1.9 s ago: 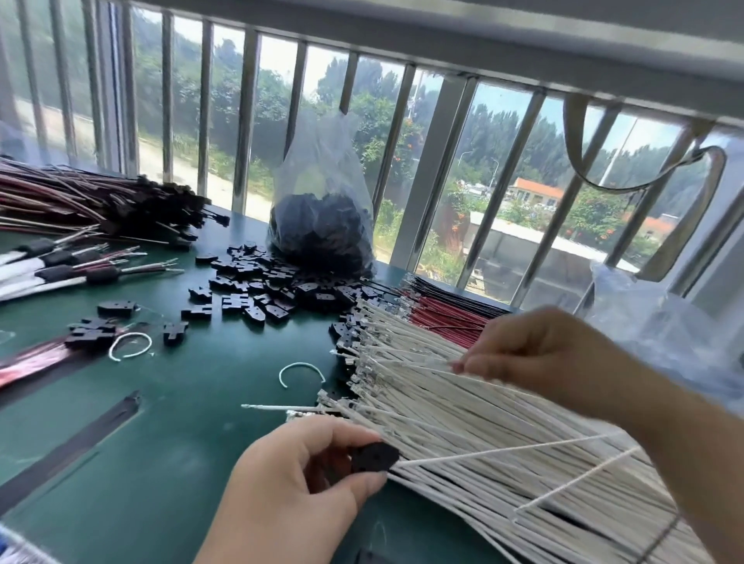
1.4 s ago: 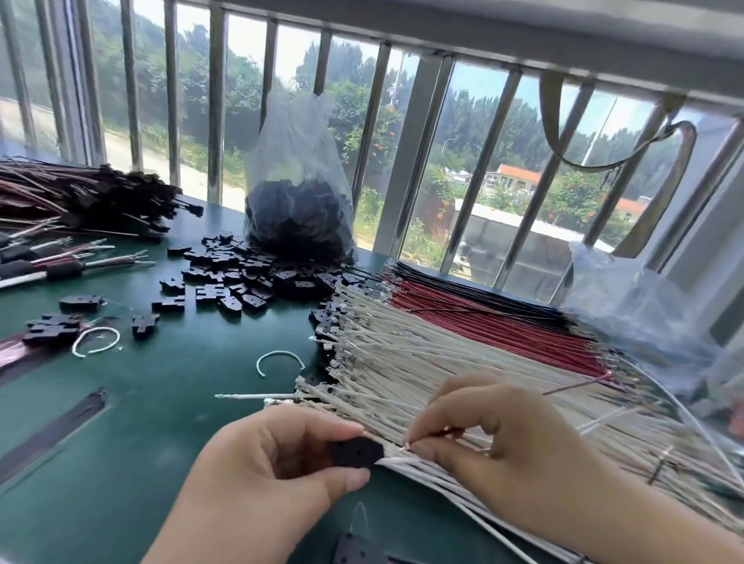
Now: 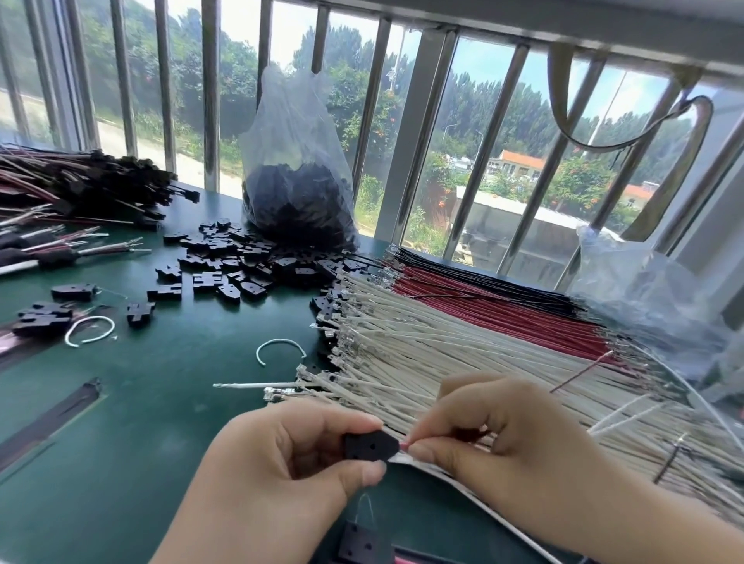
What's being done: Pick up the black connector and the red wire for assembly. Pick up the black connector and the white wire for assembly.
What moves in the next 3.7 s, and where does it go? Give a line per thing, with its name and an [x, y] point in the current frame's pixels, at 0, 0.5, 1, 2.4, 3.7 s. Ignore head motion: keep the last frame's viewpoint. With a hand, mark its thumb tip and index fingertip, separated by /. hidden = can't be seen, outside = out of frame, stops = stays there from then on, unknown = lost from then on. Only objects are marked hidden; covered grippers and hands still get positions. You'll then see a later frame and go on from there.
black connector: [371, 445] hidden hidden [375, 460] [367, 460]
white wire: [453, 484] hidden hidden [448, 481] [433, 485]
red wire: [558, 387] hidden hidden [432, 471] [410, 468]
black wire: hidden hidden hidden [510, 443] [481, 439]

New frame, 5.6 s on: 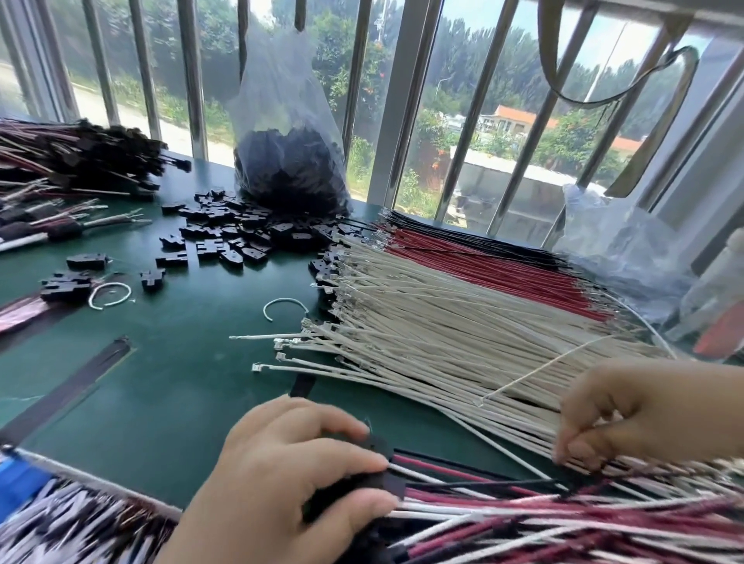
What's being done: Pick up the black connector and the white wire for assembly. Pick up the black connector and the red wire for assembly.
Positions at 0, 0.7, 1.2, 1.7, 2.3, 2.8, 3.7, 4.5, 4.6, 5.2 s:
black connector: [152, 279] [254, 311] [354, 343] [376, 366] [397, 365] [397, 370] [419, 389] [425, 394] [426, 397] [425, 417]
white wire: hidden hidden [503, 361] [496, 311] [538, 379] [519, 383] [533, 391] [532, 393] [531, 395] [524, 413]
left hand: [399, 495]/[395, 465] [183, 271]/[150, 277] [383, 382]/[381, 323] [388, 394]/[400, 356] [403, 394]/[418, 337] [399, 392]/[409, 356] [414, 416]/[422, 376] [425, 414]/[418, 388] [431, 425]/[416, 392] [439, 453]/[425, 433]
right hand: [554, 453]/[527, 449] [458, 441]/[473, 433] [509, 378]/[511, 376] [498, 327]/[488, 315] [440, 396]/[430, 386] [450, 387]/[440, 369] [460, 393]/[451, 380] [460, 397]/[451, 395] [457, 403]/[449, 398] [453, 419]/[456, 425]

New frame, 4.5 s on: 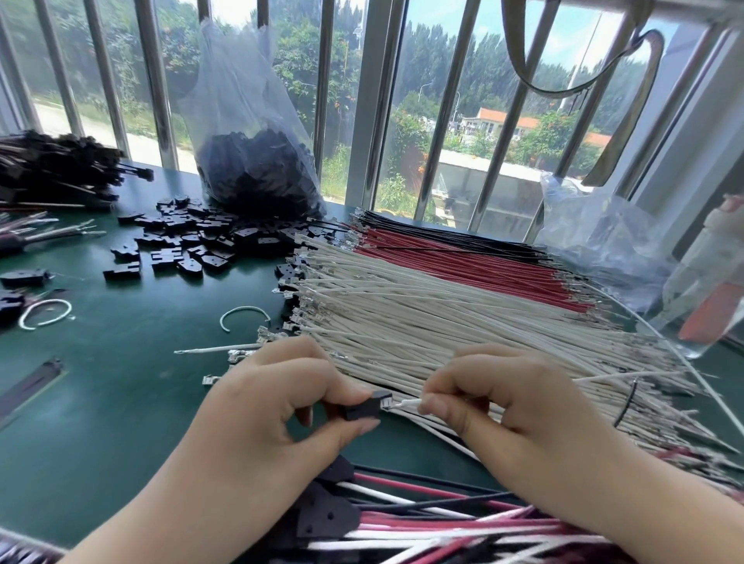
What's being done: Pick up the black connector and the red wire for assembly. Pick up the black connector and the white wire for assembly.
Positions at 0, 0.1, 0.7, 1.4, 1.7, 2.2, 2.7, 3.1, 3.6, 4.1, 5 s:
black connector: [366, 406] [370, 409] [373, 432] [386, 403] [385, 387] [381, 386] [323, 281] [315, 275] [317, 287] [320, 293] [324, 296]
white wire: [500, 395] [499, 398] [493, 418] [500, 396] [499, 388] [576, 360] [472, 327] [412, 308] [355, 290] [356, 299] hidden
red wire: hidden hidden hidden hidden hidden hidden [437, 254] [421, 251] [445, 265] [493, 284] [478, 284]
left hand: [379, 427]/[373, 398] [388, 439]/[370, 402] [399, 470]/[381, 449] [418, 413]/[402, 381] [418, 394]/[404, 372] [419, 459]/[408, 417] [323, 286]/[327, 288] [315, 279]/[319, 280] [322, 290]/[324, 286] [329, 298]/[330, 285] [327, 296]/[334, 297]
right hand: [420, 404]/[413, 402] [417, 412]/[411, 406] [416, 430]/[418, 436] [406, 416]/[403, 402] [423, 400]/[420, 390] [407, 405]/[408, 414] [403, 254]/[389, 254] [401, 242]/[399, 245] [367, 278]/[350, 271] [360, 295]/[349, 288] [350, 297]/[334, 274]

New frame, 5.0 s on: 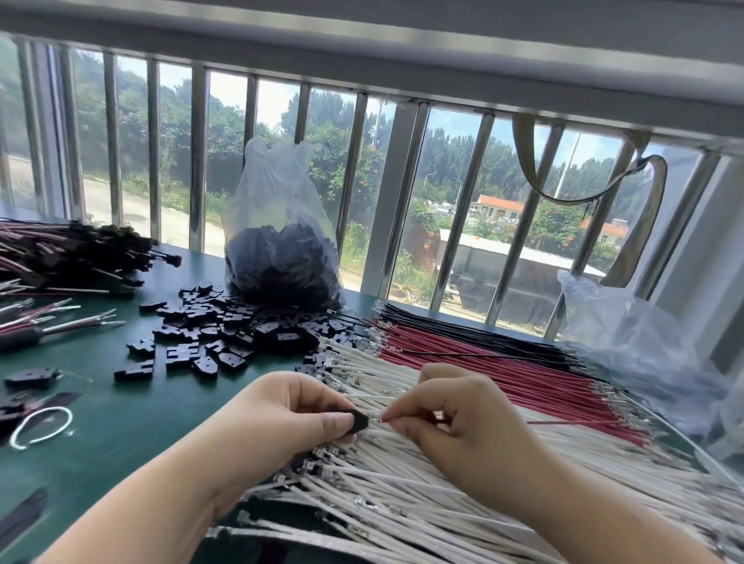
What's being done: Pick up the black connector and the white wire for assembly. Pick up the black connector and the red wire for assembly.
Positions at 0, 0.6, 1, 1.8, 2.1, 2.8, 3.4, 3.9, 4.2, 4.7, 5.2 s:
black connector: [352, 421] [349, 419] [350, 419] [349, 412] [350, 413] [352, 423] [347, 415] [353, 428] [355, 432] [364, 437] [364, 407]
red wire: [530, 422] [545, 420] [530, 423] [528, 425] [525, 427] [478, 428] [482, 422] [502, 443] [500, 443] [445, 458] [405, 415]
black wire: hidden hidden hidden hidden hidden [428, 352] [482, 358] [463, 421] [494, 430] [483, 427] [487, 412]
left hand: [355, 420]/[363, 423] [351, 414]/[358, 414] [353, 414]/[359, 412] [351, 404]/[356, 406] [354, 411]/[356, 419] [361, 422]/[364, 416] [363, 413]/[362, 402] [366, 440]/[366, 416] [368, 449]/[372, 418] [386, 436]/[380, 423] [383, 417]/[379, 398]
right hand: [381, 423]/[366, 398] [395, 417]/[386, 403] [383, 418]/[384, 413] [379, 414]/[381, 414] [382, 409]/[386, 414] [433, 344]/[422, 337] [403, 365]/[390, 352] [393, 430]/[388, 421] [389, 432]/[387, 433] [393, 432]/[388, 433] [392, 404]/[397, 411]

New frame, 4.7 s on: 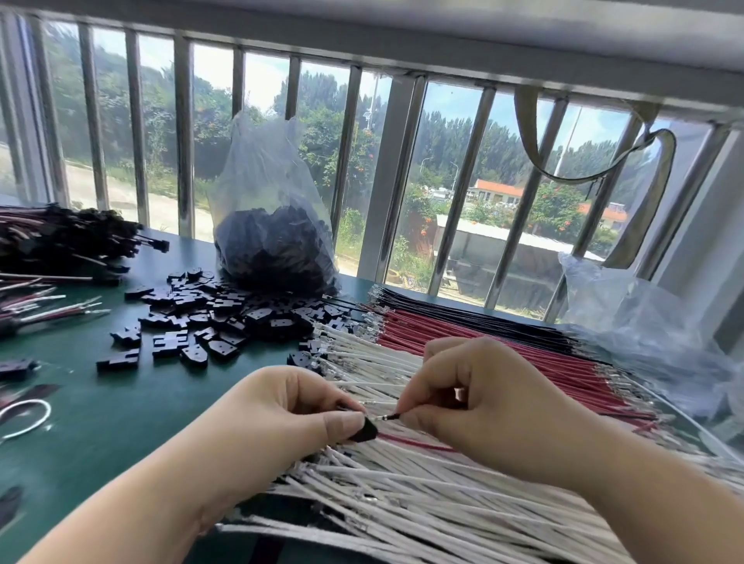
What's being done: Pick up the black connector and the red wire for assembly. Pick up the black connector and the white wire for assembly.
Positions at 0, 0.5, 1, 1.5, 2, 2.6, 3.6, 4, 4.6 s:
black connector: [362, 428] [361, 397] [364, 404] [365, 401] [375, 421] [383, 416] [346, 388] [291, 369] hidden
white wire: hidden hidden hidden hidden hidden hidden [392, 402] [439, 393] hidden
red wire: [448, 449] [405, 404] [401, 410] [399, 411] [403, 428] [526, 445] [404, 402] [451, 384] hidden
black wire: [488, 415] [493, 400] [471, 397] [491, 406] [496, 419] [518, 419] [404, 391] [450, 377] hidden
left hand: [384, 427]/[378, 412] [381, 407]/[377, 386] [371, 403]/[382, 388] [374, 392]/[382, 385] [396, 421]/[394, 410] [404, 417]/[399, 400] [347, 371]/[356, 365] [300, 369]/[311, 361] [164, 480]/[167, 480]
right hand: [392, 421]/[387, 423] [391, 392]/[397, 400] [392, 400]/[391, 410] [390, 407]/[390, 414] [402, 424]/[398, 424] [389, 415]/[389, 419] [413, 392]/[417, 409] [566, 397]/[569, 428] outside

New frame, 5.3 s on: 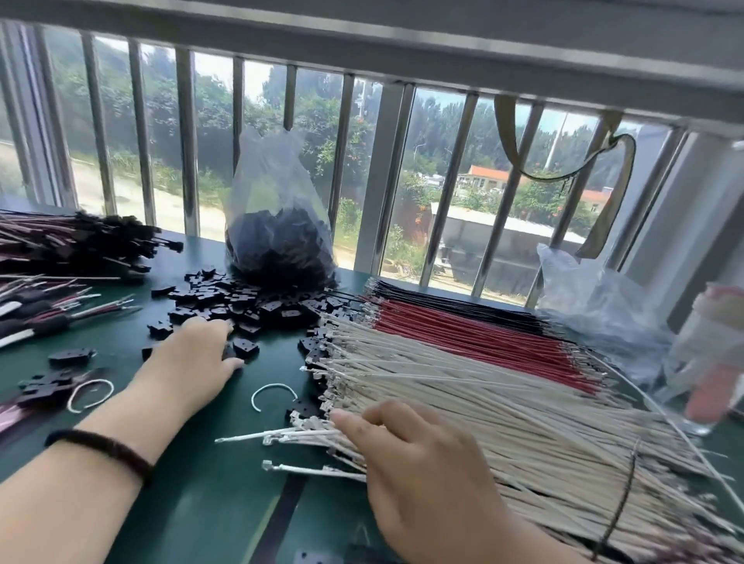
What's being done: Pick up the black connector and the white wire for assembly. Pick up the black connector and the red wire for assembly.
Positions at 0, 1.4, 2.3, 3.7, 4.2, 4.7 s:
black connector: hidden [298, 431] [329, 491] hidden hidden hidden
white wire: hidden [335, 480] [380, 490] hidden hidden hidden
left hand: [240, 360]/[225, 343] [295, 452]/[297, 401] [323, 533]/[329, 486] unknown
right hand: [365, 464]/[328, 425] [337, 474]/[339, 472] [377, 478]/[391, 504] unknown

